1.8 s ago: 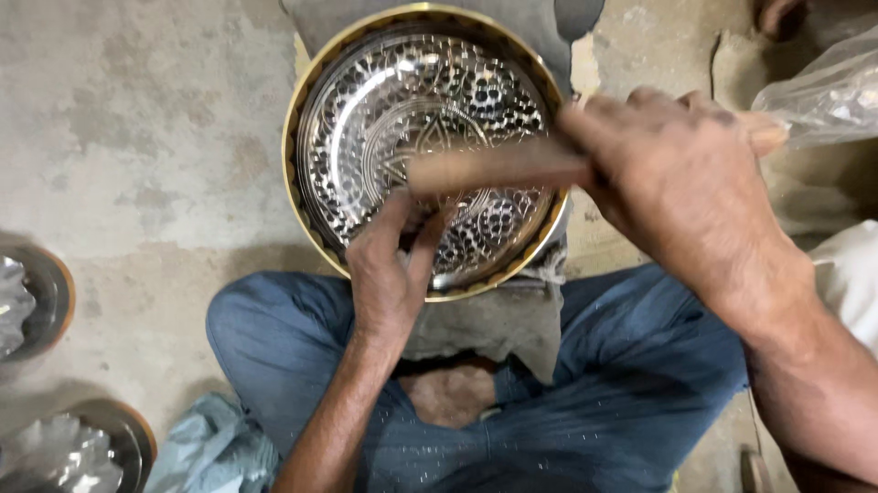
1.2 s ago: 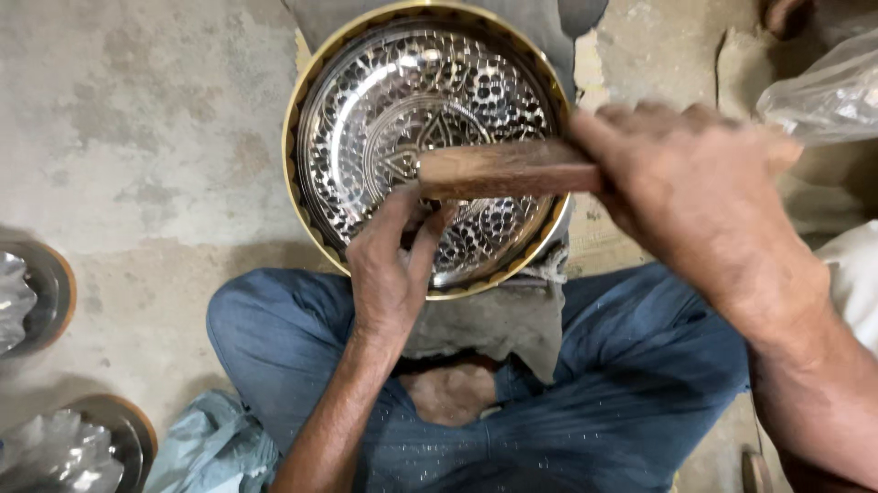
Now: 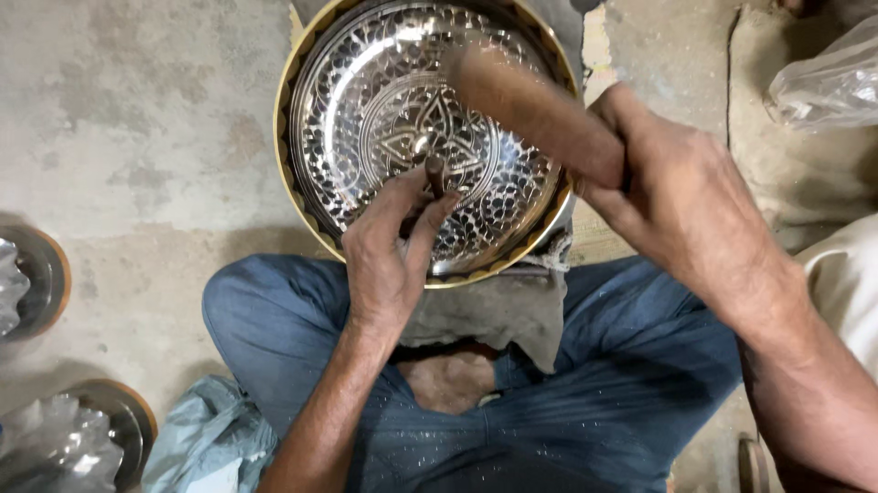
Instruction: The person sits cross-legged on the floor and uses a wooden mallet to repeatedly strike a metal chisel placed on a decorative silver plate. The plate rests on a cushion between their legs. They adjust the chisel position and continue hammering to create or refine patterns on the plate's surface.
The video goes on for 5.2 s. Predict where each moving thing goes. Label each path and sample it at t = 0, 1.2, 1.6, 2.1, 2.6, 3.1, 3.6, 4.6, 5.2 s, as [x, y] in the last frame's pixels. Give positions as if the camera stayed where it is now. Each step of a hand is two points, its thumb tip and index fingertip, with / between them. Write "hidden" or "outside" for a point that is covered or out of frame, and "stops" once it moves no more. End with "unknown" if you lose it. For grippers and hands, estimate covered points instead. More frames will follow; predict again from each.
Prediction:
wooden mallet: [556, 126] [548, 168] [536, 147] [541, 171] [538, 178] [571, 205] [600, 172] [554, 176] [563, 182]
small metal chisel: [435, 178] [437, 194] [439, 178] [433, 194] [424, 207] [410, 208] [402, 241] [459, 197] [457, 198]
left hand: [446, 201]/[432, 168] [446, 203]/[435, 163] [442, 201]/[436, 163] [448, 202]/[437, 161] [444, 204]/[437, 170] [423, 225]/[416, 201] [425, 252]/[411, 220] [470, 225]/[450, 193] [468, 219]/[448, 184]
right hand: [585, 180]/[605, 151] [595, 173]/[599, 149] [604, 174]/[606, 162] [595, 184]/[606, 159] [585, 183]/[597, 169] [598, 243]/[605, 202] [563, 218]/[598, 190] [598, 185]/[607, 165] [614, 207]/[617, 173]

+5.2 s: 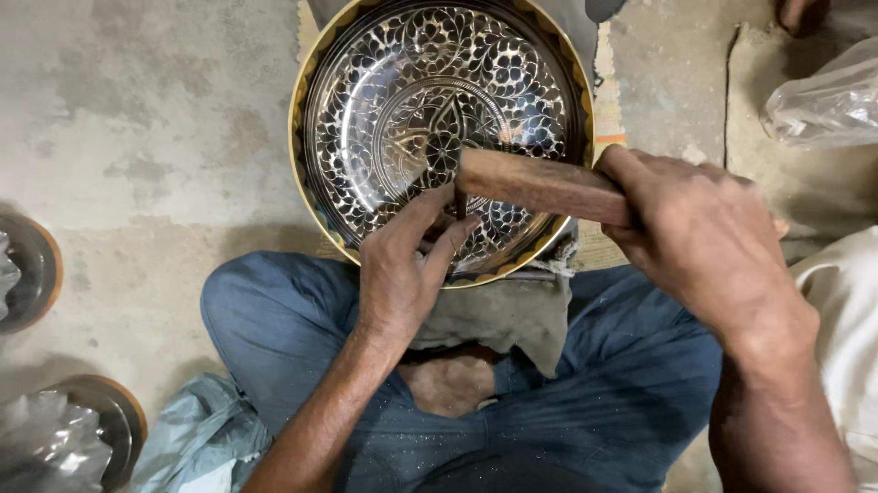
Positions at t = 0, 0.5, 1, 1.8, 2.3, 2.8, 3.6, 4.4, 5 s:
wooden mallet: [565, 190] [564, 184] [576, 159] [557, 199] [565, 202] [584, 181] [553, 211] [577, 190] [564, 179]
small metal chisel: [461, 203] [459, 201] [459, 199] [457, 205] [457, 204] [458, 202] [456, 205] [313, 236] [474, 192]
left hand: [471, 224]/[453, 188] [470, 227]/[452, 192] [467, 226]/[451, 189] [464, 228]/[448, 191] [462, 228]/[446, 192] [463, 231]/[446, 191] [463, 233]/[446, 195] [351, 245]/[327, 215] [485, 223]/[474, 193]
right hand: [614, 217]/[619, 183] [608, 205]/[616, 184] [603, 213]/[613, 172] [610, 214]/[610, 205] [602, 229]/[607, 207] [607, 225]/[618, 199] [601, 253]/[609, 221] [555, 240]/[572, 210] [545, 225]/[563, 182]

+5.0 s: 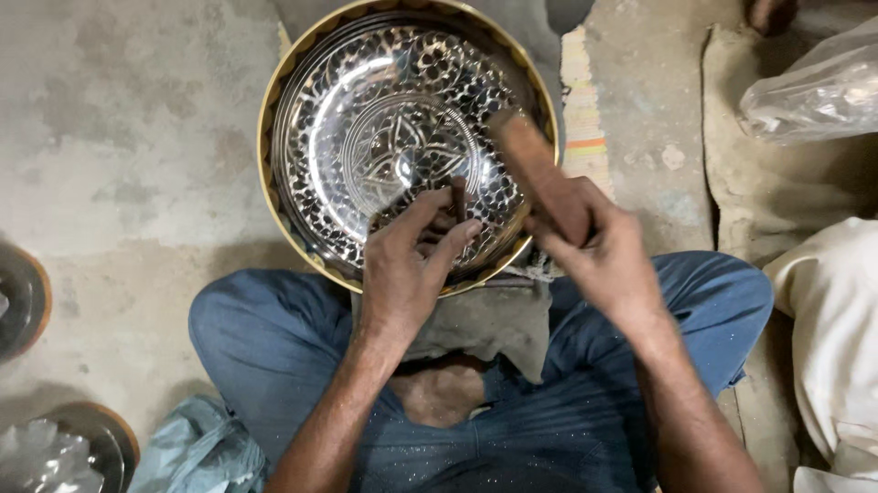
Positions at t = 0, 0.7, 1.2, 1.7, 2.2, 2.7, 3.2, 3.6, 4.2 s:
wooden mallet: [546, 183] [541, 184] [556, 169] [559, 169] [558, 182] stops
right hand: [530, 229]/[545, 186] [576, 228]/[574, 166] [589, 175]/[597, 158] [591, 173]/[594, 154] [600, 191]/[602, 178] [598, 205]/[600, 179] [602, 198]/[606, 174] [600, 203]/[609, 176] [597, 202]/[608, 184]

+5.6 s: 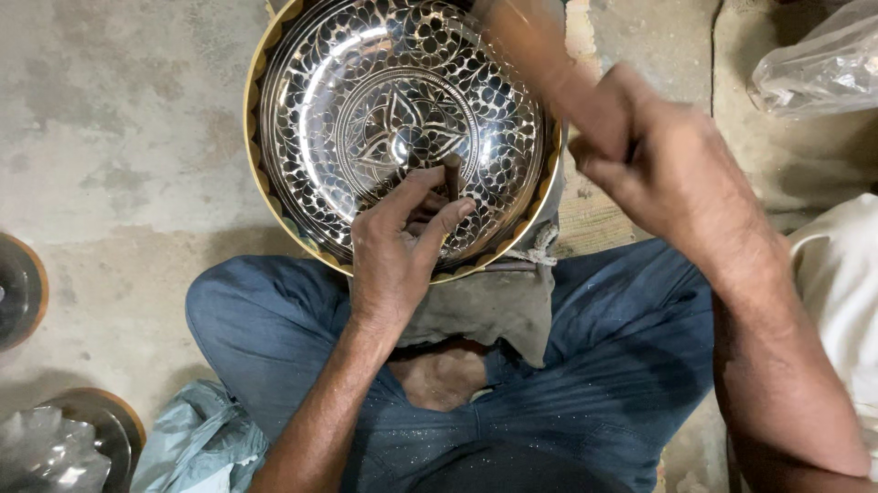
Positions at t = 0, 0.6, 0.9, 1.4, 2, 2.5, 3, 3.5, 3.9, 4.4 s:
wooden mallet: [565, 82] [545, 157] [545, 159] [549, 163] [548, 165] [557, 154] [571, 126] [564, 137] [699, 75] [727, 87]
small metal chisel: [453, 179] [450, 191] [451, 191] [452, 197] [450, 196] [451, 185] stops
right hand: [585, 162]/[602, 108] [588, 160]/[594, 141] [596, 174]/[596, 147] [591, 182]/[600, 155] [581, 180]/[587, 161] [591, 164]/[604, 149] [599, 161]/[610, 121] [594, 178]/[607, 141] [619, 123]/[665, 97] [617, 119]/[642, 114]

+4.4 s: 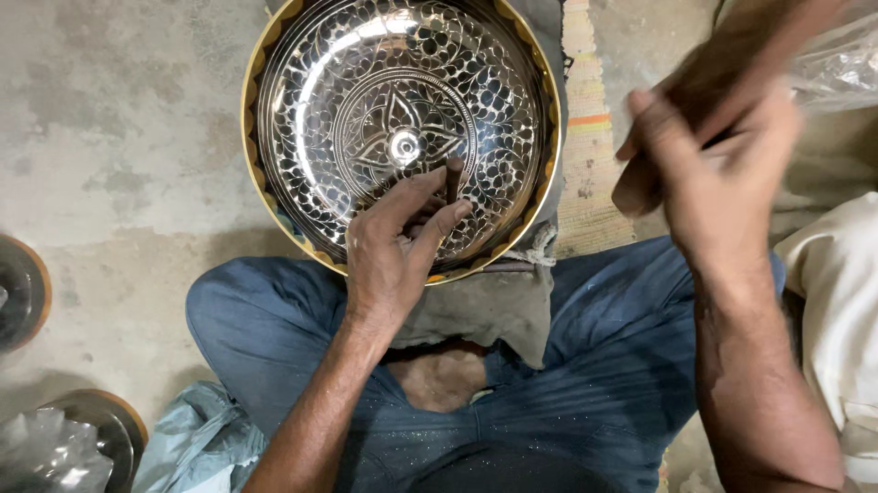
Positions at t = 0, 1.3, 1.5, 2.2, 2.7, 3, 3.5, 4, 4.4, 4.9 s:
wooden mallet: [727, 85] [547, 172] [598, 114] [539, 174] [544, 172] [583, 131] [609, 116] [652, 109] [661, 105] [541, 178]
right hand: [616, 118]/[641, 113] [588, 193]/[601, 153] [572, 188]/[601, 126] [584, 193]/[591, 172] [576, 196]/[586, 165] [576, 184]/[603, 159] [574, 184]/[608, 154] [608, 163]/[627, 160] [603, 171]/[649, 123] [586, 207]/[599, 172]

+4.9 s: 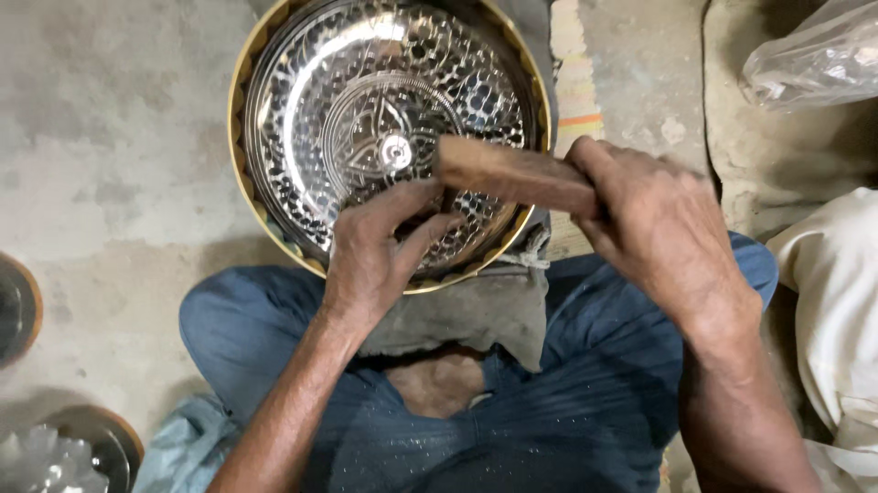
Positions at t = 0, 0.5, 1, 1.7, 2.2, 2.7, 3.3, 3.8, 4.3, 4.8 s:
wooden mallet: [535, 179] [542, 173] [577, 137] [567, 178] [520, 187] [521, 164] [561, 88] [528, 142] [527, 153] [551, 133]
small metal chisel: [449, 199] [454, 191] [389, 173] [407, 173] [422, 188] [429, 185] stops
engraved silver plate with gold rim: [390, 137] [390, 137] [394, 133] [421, 129] stops
left hand: [455, 223]/[448, 192] [454, 225]/[450, 187] [420, 203]/[395, 172] [427, 200]/[405, 162] [433, 205]/[422, 168] [436, 207]/[421, 166] [438, 208]/[422, 169] stops
right hand: [580, 207]/[593, 172] [585, 215]/[596, 176] [542, 190]/[569, 171] [561, 225]/[595, 202] [564, 221]/[556, 157] [563, 200]/[560, 145] [567, 156]/[602, 132] [573, 184]/[586, 144] [568, 190]/[578, 146] [586, 195]/[606, 157]

